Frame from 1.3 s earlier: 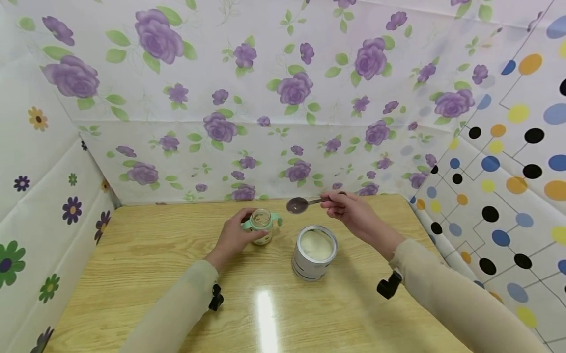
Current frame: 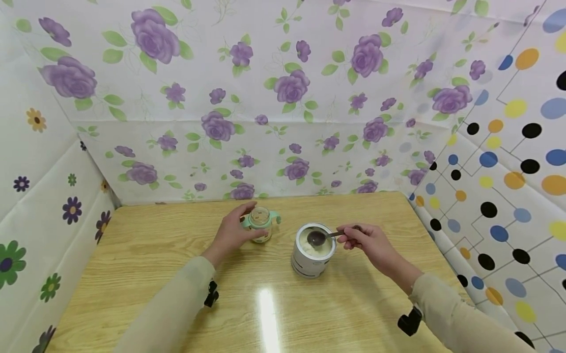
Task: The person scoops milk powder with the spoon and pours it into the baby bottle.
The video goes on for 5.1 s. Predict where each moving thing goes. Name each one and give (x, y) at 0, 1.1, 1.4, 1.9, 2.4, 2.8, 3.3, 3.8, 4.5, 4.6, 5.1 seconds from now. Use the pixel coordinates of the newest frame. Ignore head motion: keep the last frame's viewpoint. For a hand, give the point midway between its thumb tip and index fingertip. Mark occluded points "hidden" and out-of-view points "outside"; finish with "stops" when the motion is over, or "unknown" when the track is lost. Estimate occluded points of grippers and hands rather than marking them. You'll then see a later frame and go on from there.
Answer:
metal spoon: (331, 234) (333, 238) (334, 238) (332, 237) (328, 233) (323, 232) (319, 244) (321, 249) (327, 246) (328, 243) (332, 240)
left hand: (260, 215) (290, 228) (297, 235) (303, 239) stops
right hand: (337, 228) (337, 234) (336, 235) (335, 234) (330, 229) (324, 228) (321, 238) (321, 243) (331, 236) (333, 235) (339, 233)

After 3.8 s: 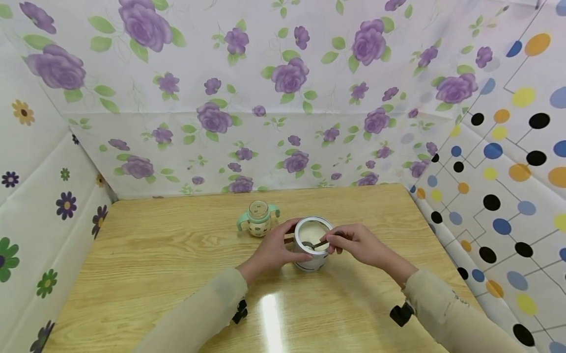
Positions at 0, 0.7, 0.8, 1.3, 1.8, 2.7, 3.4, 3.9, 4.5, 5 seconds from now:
metal spoon: (320, 244) (326, 240) (328, 238) (331, 235) stops
right hand: (320, 238) (331, 231) (332, 229) (339, 228) stops

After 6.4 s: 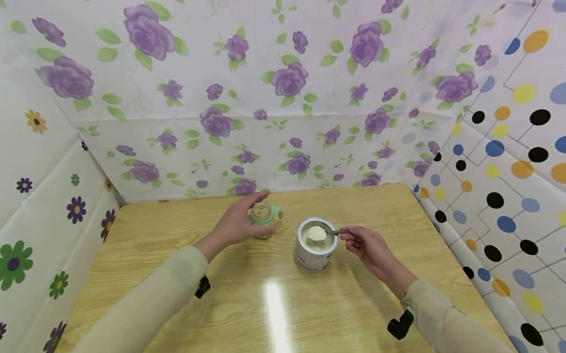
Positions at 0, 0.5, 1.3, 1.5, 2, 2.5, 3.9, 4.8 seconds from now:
metal spoon: (333, 232) (333, 233) (333, 233) (334, 232) (336, 219) (314, 194) (276, 197) (269, 203)
right hand: (341, 227) (340, 227) (341, 227) (343, 227) (345, 214) (324, 189) (281, 187) (267, 199)

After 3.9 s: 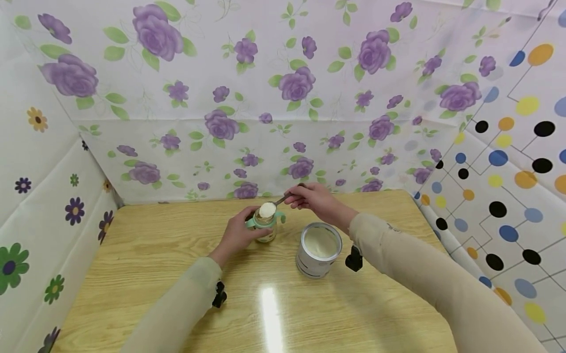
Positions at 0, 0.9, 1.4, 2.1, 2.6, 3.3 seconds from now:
metal spoon: (280, 201) (274, 207) (274, 211) (276, 208) (301, 197) (334, 236)
right hand: (285, 191) (271, 203) (273, 213) (276, 205) (307, 190) (338, 224)

